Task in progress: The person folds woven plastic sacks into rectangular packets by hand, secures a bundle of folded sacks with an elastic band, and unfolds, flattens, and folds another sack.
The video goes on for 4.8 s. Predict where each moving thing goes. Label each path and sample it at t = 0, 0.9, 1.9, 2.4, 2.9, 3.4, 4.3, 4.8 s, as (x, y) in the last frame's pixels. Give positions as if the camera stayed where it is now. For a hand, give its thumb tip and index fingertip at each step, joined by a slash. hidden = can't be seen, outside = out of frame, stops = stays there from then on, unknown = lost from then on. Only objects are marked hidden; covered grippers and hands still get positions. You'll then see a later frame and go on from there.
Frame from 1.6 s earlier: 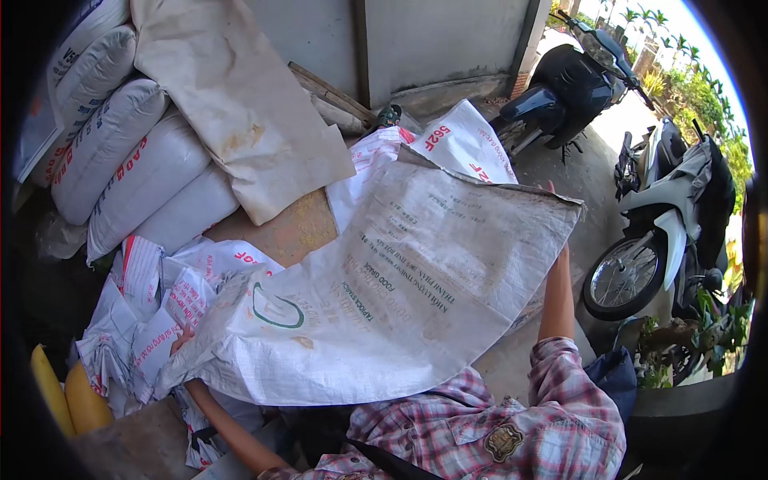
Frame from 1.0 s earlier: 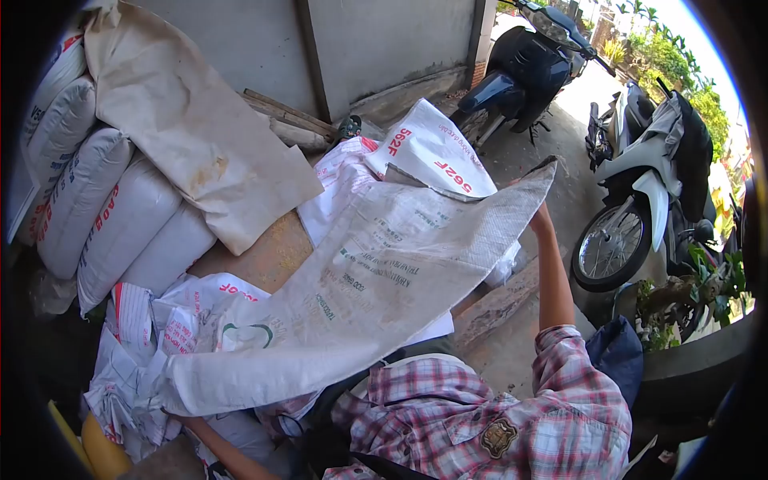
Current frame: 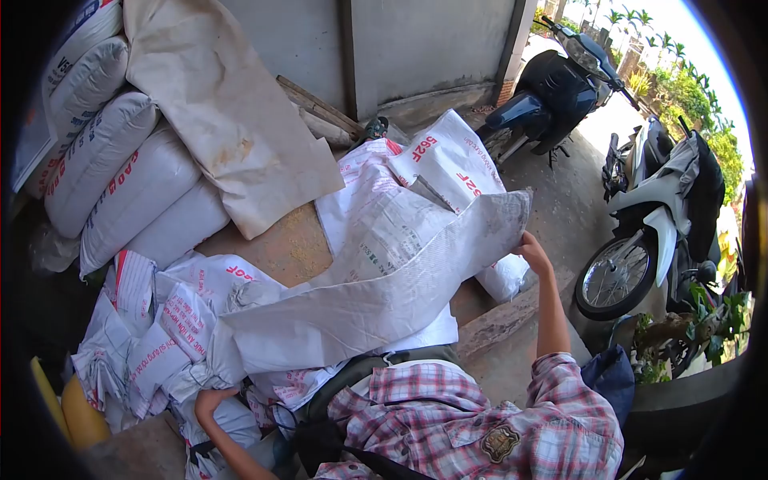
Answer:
white woven sack with green print: (372, 288) (342, 299) (322, 287) (310, 295) (307, 294) (282, 213) (330, 323) (346, 313)
left hand: (232, 389)/(223, 385) (180, 362)/(174, 354) (188, 363)/(178, 369) (198, 376)/(196, 394) (197, 366)/(196, 363) (126, 283)/(125, 283) (198, 389)/(175, 382) (179, 337)/(180, 336)
right hand: (511, 245)/(507, 233) (510, 243)/(509, 238) (445, 222)/(454, 215) (465, 242)/(455, 254) (472, 233)/(471, 234) (484, 127)/(485, 134) (509, 266)/(528, 263) (489, 235)/(499, 235)

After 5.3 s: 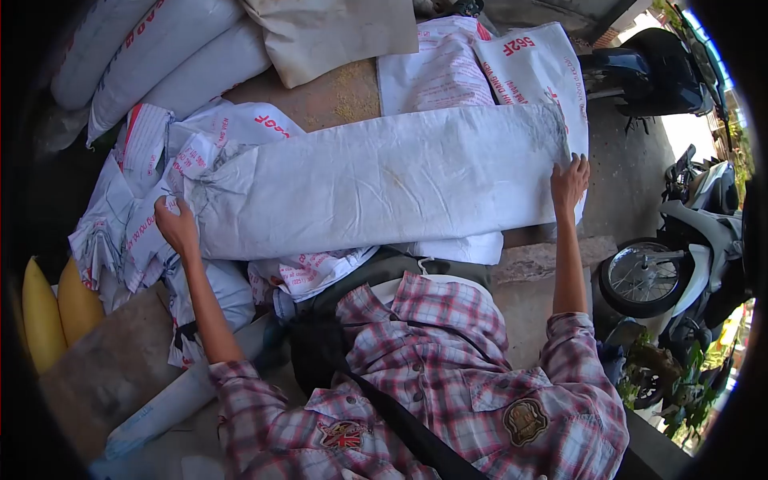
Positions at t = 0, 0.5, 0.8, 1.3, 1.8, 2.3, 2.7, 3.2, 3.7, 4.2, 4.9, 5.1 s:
white woven sack with green print: (378, 182) (377, 184) (370, 185) (451, 137) (467, 166) (456, 168) (494, 153) (494, 144) (491, 165) (478, 173) (477, 155) (481, 155)
left hand: (178, 198)/(166, 198) (231, 234)/(236, 232) (229, 201)/(233, 198) (510, 180)/(510, 138) (381, 190)/(360, 164) (358, 201)/(355, 186) (457, 154)/(456, 122) (509, 230)/(504, 207) (479, 178)/(481, 146) (461, 180)/(439, 173) (496, 186)/(484, 152) (503, 202)/(489, 165)
right hand: (559, 166)/(575, 155) (343, 218)/(353, 202) (356, 220)/(362, 206) (585, 167)/(553, 147) (515, 203)/(561, 188) (453, 182)/(455, 155) (433, 184)/(441, 157) (537, 161)/(539, 160) (511, 172)/(534, 148) (473, 158)/(484, 144) (519, 172)/(508, 166) (566, 172)/(553, 171)

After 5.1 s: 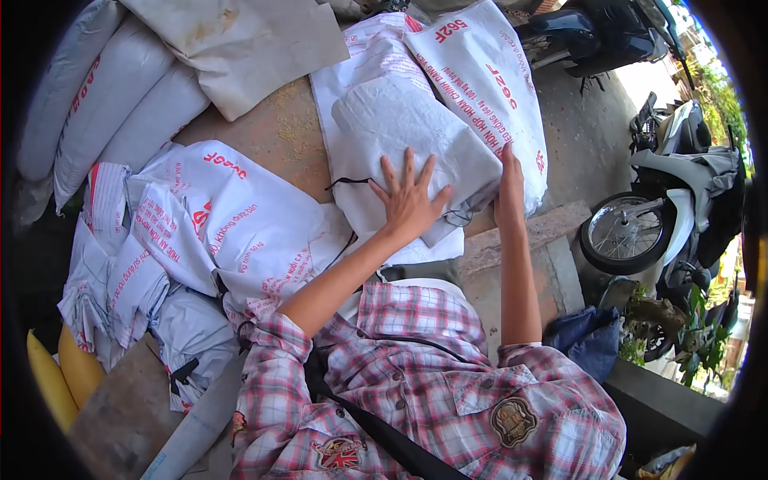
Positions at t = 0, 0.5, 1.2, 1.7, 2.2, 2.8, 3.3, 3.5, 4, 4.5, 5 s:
white woven sack with green print: (418, 150) (407, 137) (382, 95) (436, 46) (395, 168) (386, 175) (385, 167) (384, 167) (383, 169) (413, 161) (414, 160)
left hand: (449, 193)/(428, 159) (386, 139)/(345, 137) (354, 116)/(353, 107) (372, 82)/(369, 67) (304, 159)/(315, 132) (317, 155)/(316, 154) (305, 151)/(310, 151) (300, 155)/(306, 152) (297, 151)/(303, 147) (414, 165)/(396, 152) (431, 206)/(422, 159)
right hand: (511, 148)/(499, 150) (465, 166)/(460, 157) (441, 150)/(468, 135) (495, 84)/(488, 39) (450, 208)/(432, 193) (471, 220)/(431, 193) (375, 212)/(375, 172) (387, 214)/(376, 186) (391, 242)/(377, 218) (373, 235)/(365, 221) (414, 166)/(405, 156)

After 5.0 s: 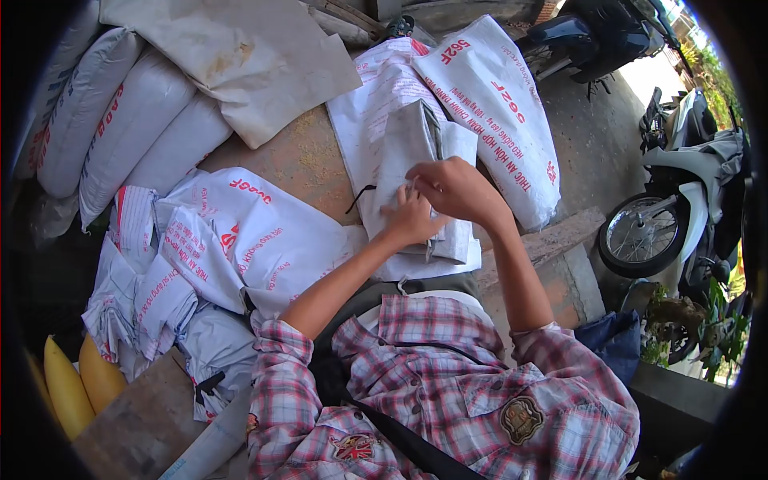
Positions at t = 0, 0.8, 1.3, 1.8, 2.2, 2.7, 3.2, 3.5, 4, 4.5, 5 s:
white woven sack with green print: (426, 180) (420, 191) (422, 203) (423, 212) (423, 205) (410, 187) (410, 196) (408, 217) (412, 226) (411, 228) (413, 233)
left hand: (445, 222)/(434, 178) (393, 164)/(384, 165) (401, 192)/(399, 179) (400, 215)/(400, 202) (397, 210)/(398, 196) (384, 189)/(386, 177) (374, 197)/(378, 187) (346, 182)/(354, 172) (402, 245)/(423, 222) (398, 256)/(423, 250) (416, 210)/(407, 201)
right hand: (425, 185)/(416, 177) (438, 157)/(479, 154) (441, 180)/(474, 157) (448, 204)/(453, 182) (448, 202)/(446, 199) (437, 179)/(437, 167) (457, 187)/(449, 178) (460, 196)/(450, 190) (462, 202)/(438, 186) (428, 188)/(433, 155) (426, 218)/(428, 184)

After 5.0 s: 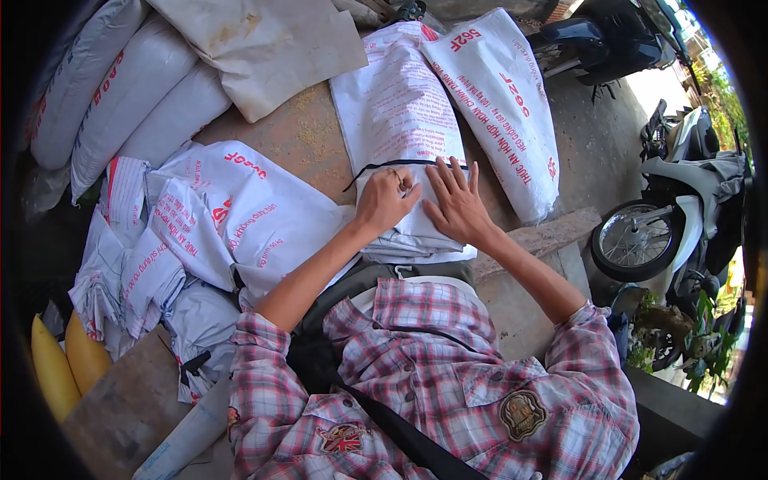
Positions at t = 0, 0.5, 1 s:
left hand: (419, 193)/(410, 182) (413, 208)/(415, 177) (387, 200)/(368, 204)
right hand: (429, 201)/(433, 167) (427, 204)/(427, 171) (436, 206)/(455, 200)

